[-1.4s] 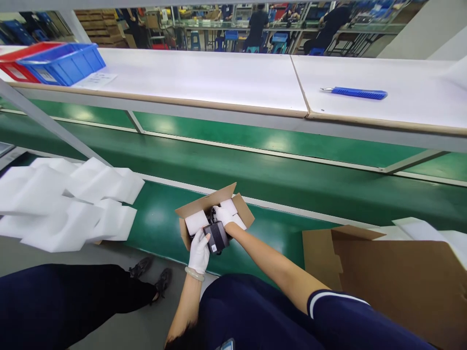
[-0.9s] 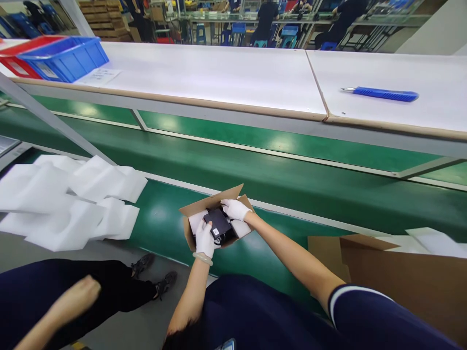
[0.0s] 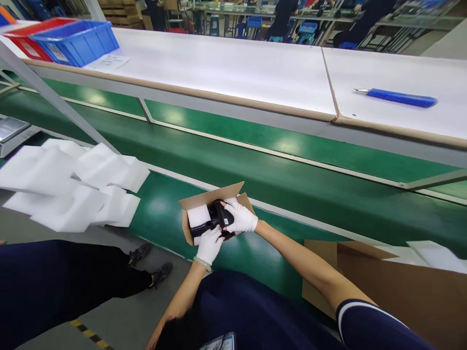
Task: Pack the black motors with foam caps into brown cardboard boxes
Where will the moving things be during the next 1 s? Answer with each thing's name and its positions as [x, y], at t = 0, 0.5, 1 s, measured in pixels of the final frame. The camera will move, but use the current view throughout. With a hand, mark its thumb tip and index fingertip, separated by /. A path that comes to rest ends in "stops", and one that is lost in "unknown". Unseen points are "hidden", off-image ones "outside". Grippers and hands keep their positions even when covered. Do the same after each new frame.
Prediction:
left hand: [223, 236]/[225, 229] [236, 242]/[230, 236] [213, 251]/[218, 253]
right hand: [224, 228]/[220, 201] [221, 230]/[210, 210] [222, 229]/[217, 210]

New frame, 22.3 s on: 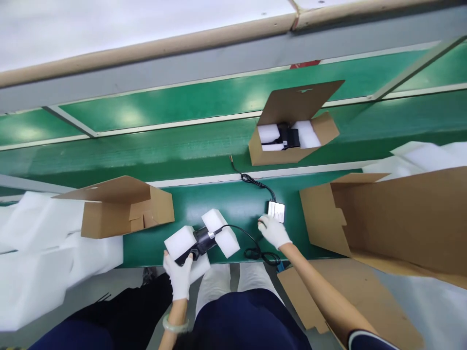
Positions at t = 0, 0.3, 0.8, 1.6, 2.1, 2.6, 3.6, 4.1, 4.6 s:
black motor: hidden [193, 249] [193, 249] [193, 249] [193, 249] [207, 246] [201, 243] [185, 221] [165, 193]
white foam cap: hidden [221, 231] [221, 226] [224, 227] [224, 227] [228, 230] [221, 233] [205, 210] [186, 182]
white foam cap: hidden [181, 249] [181, 249] [181, 249] [181, 249] [181, 246] [183, 256] [164, 232] [142, 204]
right hand: [259, 223]/[257, 221] [249, 241]/[247, 253] [235, 248]/[234, 257] [246, 246]/[239, 252] unknown

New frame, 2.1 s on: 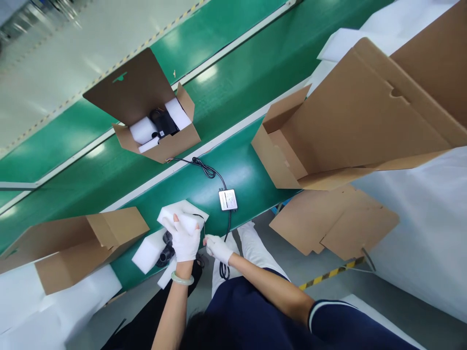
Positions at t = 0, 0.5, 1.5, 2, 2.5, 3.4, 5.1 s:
black motor: [168, 250] [180, 241] [184, 237] [154, 227] [114, 214] [124, 213] [53, 275]
white foam cap: [183, 218] [183, 220] [193, 220] [162, 210] [121, 196] [119, 193] hidden
white foam cap: [153, 257] [152, 254] [172, 256] [140, 246] [100, 234] [111, 218] hidden
black power adapter with white label and cable: [228, 200] [228, 200] [228, 200] [228, 200] [228, 200] [228, 200] [68, 263]
left hand: [196, 223]/[173, 212] [181, 238]/[156, 224] [155, 261]/[157, 257] unknown

